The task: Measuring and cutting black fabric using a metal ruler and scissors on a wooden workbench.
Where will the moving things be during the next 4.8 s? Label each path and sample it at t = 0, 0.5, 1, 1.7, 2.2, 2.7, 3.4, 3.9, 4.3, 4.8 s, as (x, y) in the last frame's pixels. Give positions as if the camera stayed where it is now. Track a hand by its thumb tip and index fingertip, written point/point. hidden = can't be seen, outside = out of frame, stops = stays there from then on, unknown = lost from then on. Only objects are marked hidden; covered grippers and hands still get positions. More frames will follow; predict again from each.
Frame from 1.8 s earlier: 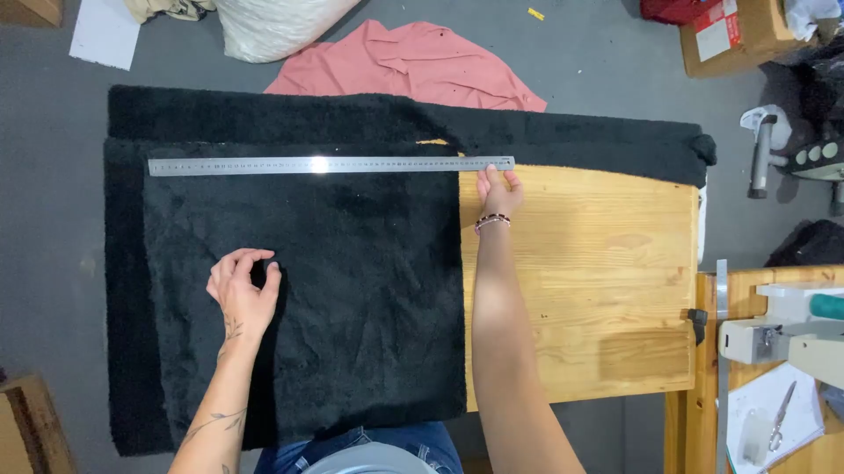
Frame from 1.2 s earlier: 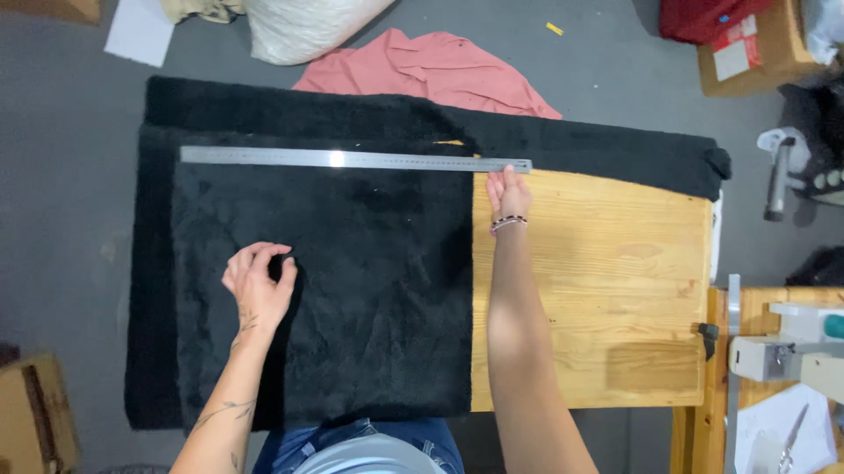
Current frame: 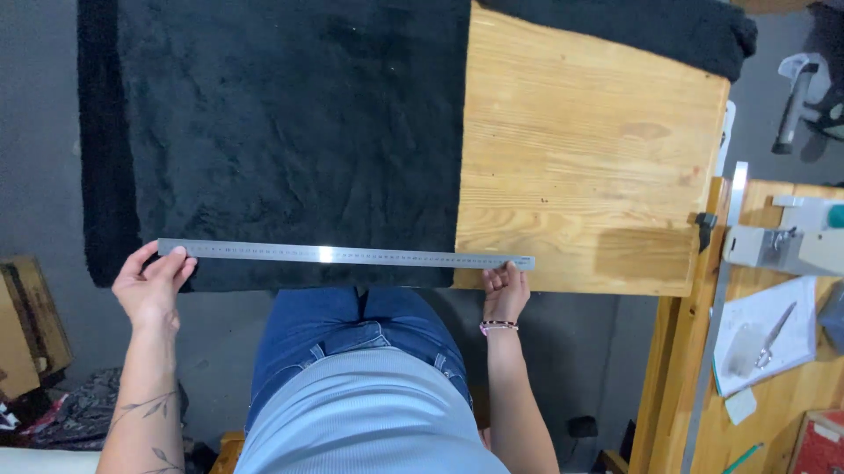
flat steel ruler: (347, 255) (345, 264) (340, 271) (337, 272) (341, 272) (375, 236) (557, 138) stops
black plush fabric: (297, 118) (297, 118) (297, 118) (297, 118) (297, 118) (297, 118) (281, 120) (286, 138) (281, 140) (239, 139)
left hand: (180, 249)/(160, 246) (176, 252)/(161, 250) (161, 264)/(148, 262) (153, 268)/(153, 272) (171, 280)/(164, 281) (165, 280)/(163, 277) (159, 264)/(153, 264) (180, 269)/(174, 268) (184, 275)/(182, 273) (113, 288)/(84, 315)
right hand: (511, 262)/(509, 259) (502, 270)/(499, 269) (494, 273)/(491, 277) (489, 274)/(486, 273) (493, 268)/(487, 277) (530, 255)/(526, 269) (525, 254)/(525, 257) (136, 60)/(113, 56) outside outside

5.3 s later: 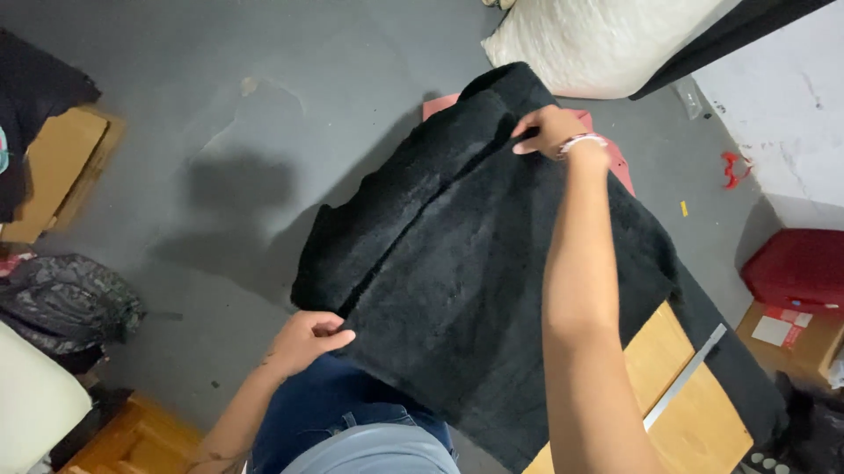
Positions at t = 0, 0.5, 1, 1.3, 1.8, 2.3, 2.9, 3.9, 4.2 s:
black plush fabric: (485, 283) (481, 279) (490, 268) (510, 286) (510, 286) (510, 286) (510, 286) (505, 258) (503, 261)
left hand: (352, 337)/(345, 332) (344, 317)/(334, 309) (341, 308)/(339, 296) (446, 333)/(455, 313) (437, 305)/(445, 291) (340, 334)/(324, 326) (386, 330)/(383, 327) (514, 135)/(520, 127) (511, 128)/(515, 119)
right hand: (517, 152)/(515, 139) (500, 136)/(497, 124) (525, 180)/(532, 142) (540, 313)/(568, 297) (589, 398)/(616, 389) (477, 394)/(477, 388) (474, 340)/(482, 318) (548, 177)/(564, 159) (549, 171)/(556, 157)

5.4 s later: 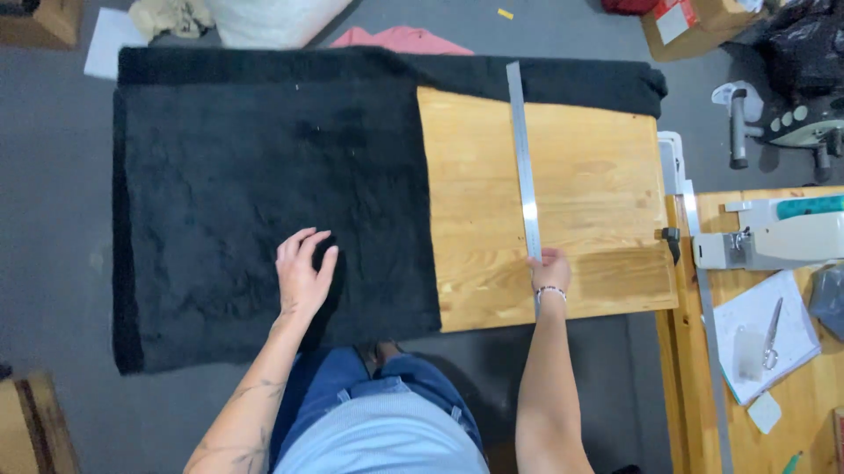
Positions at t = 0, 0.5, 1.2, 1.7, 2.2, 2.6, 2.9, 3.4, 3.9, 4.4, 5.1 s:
flat steel ruler: (527, 184) (526, 141) (419, 204) (365, 246) (343, 315) (339, 318) (329, 322) (337, 319) (338, 327) (334, 328) (330, 328)
left hand: (333, 250)/(327, 234) (450, 279)/(425, 229) (452, 279)/(438, 232) (449, 319)/(441, 273) (251, 339)/(252, 334) (230, 352)/(211, 351) (225, 349)/(205, 345) (214, 333)/(181, 331) (203, 338)/(171, 336) (199, 341)/(167, 342) (188, 361)/(175, 356)
right hand: (526, 259)/(540, 253) (548, 254)/(540, 258) (489, 246)/(487, 255) (443, 249)/(449, 255) (405, 298)/(417, 302) (389, 308)/(399, 304) (411, 303)/(408, 294) (477, 289)/(475, 285) (483, 305)/(479, 302) stops

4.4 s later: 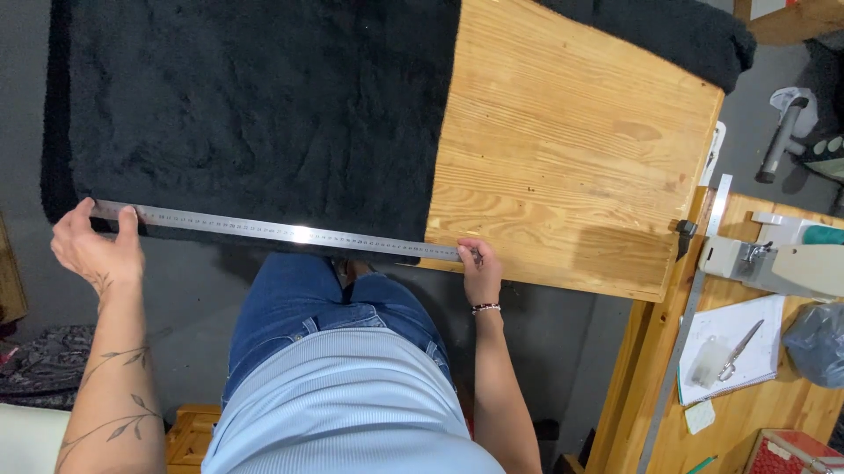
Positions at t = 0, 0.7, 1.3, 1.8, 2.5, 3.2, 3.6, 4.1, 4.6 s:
flat steel ruler: (287, 233) (283, 231) (293, 231) (269, 184) outside outside outside outside outside
left hand: (128, 207)/(87, 200) (110, 226)/(94, 218) (116, 248)/(102, 244) (82, 186)/(59, 176) outside outside outside outside outside
right hand: (462, 247)/(458, 244) (462, 246)/(457, 242) (417, 269)/(420, 239) (428, 232)/(434, 206) (447, 24)/outside (452, 13)/outside (472, 5)/outside (475, 7)/outside (478, 8)/outside

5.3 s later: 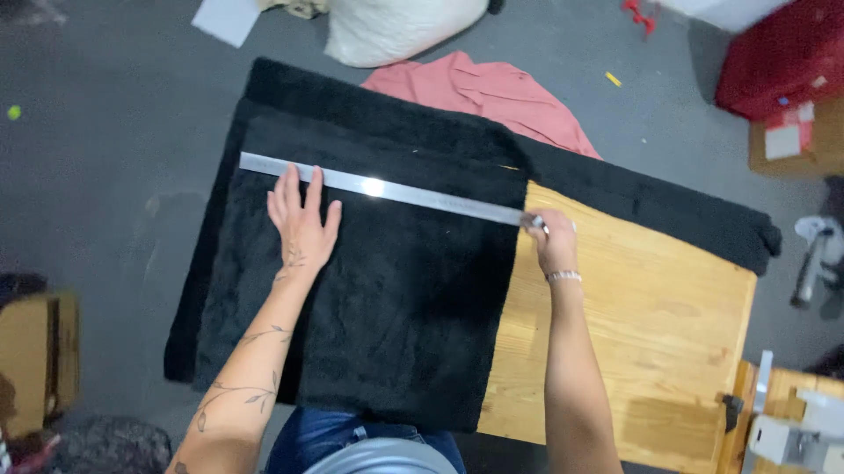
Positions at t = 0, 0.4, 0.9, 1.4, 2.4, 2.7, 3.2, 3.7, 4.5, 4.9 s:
flat steel ruler: (400, 192) (388, 266) (394, 267) (392, 268) (386, 287) (392, 349) (378, 404) (374, 411) (376, 408) (378, 421)
left hand: (336, 203)/(318, 170) (341, 285)/(324, 256) (345, 295)/(329, 266) (347, 292)/(332, 263) (340, 299)/(323, 272) (343, 349)/(352, 329) (322, 396)/(331, 379) (314, 402)/(322, 386) (311, 400)/(321, 383) (376, 421)/(383, 405)
right hand: (525, 227)/(527, 213) (511, 299)/(514, 284) (511, 296)/(512, 280) (512, 296)/(510, 279) (511, 319)/(510, 303) (511, 383)/(511, 364) (497, 422)/(496, 403) (490, 425)/(489, 407) (488, 425)/(488, 405) (487, 433)/(490, 408)

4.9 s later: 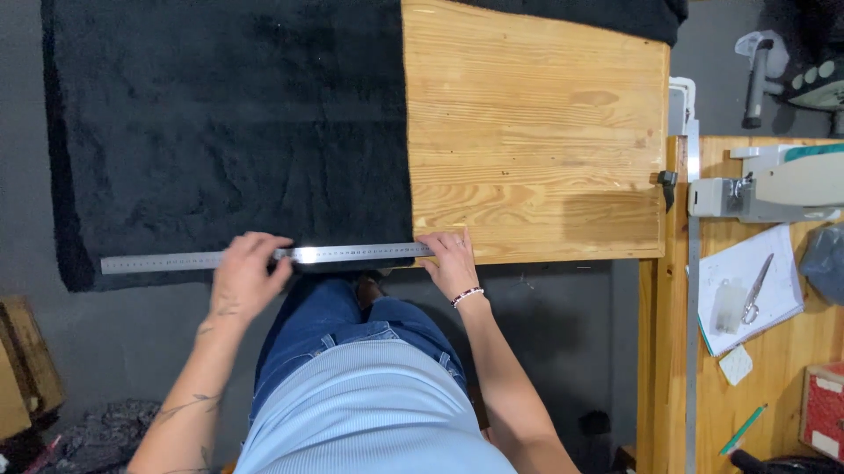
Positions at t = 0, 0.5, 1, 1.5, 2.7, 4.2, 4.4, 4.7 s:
flat steel ruler: (285, 257) (283, 226) (479, 159) (510, 161) stops
black plush fabric: (237, 112) (237, 112) (237, 112) (237, 112) (237, 112) (255, 100) (255, 102) (256, 110)
left hand: (286, 261)/(289, 244) (323, 301)/(332, 293) (368, 275)/(377, 264) (363, 268)/(364, 259) (351, 238)/(352, 259) (369, 74)/(368, 38) (369, 73)/(368, 37) (389, 213)/(397, 171)
right hand: (421, 264)/(417, 239) (429, 271)/(432, 250) (462, 282)/(479, 276) (432, 274)/(431, 266) (367, 159)/(366, 138) (400, 229)/(387, 209) (399, 248)/(384, 228) (429, 284)/(418, 267)

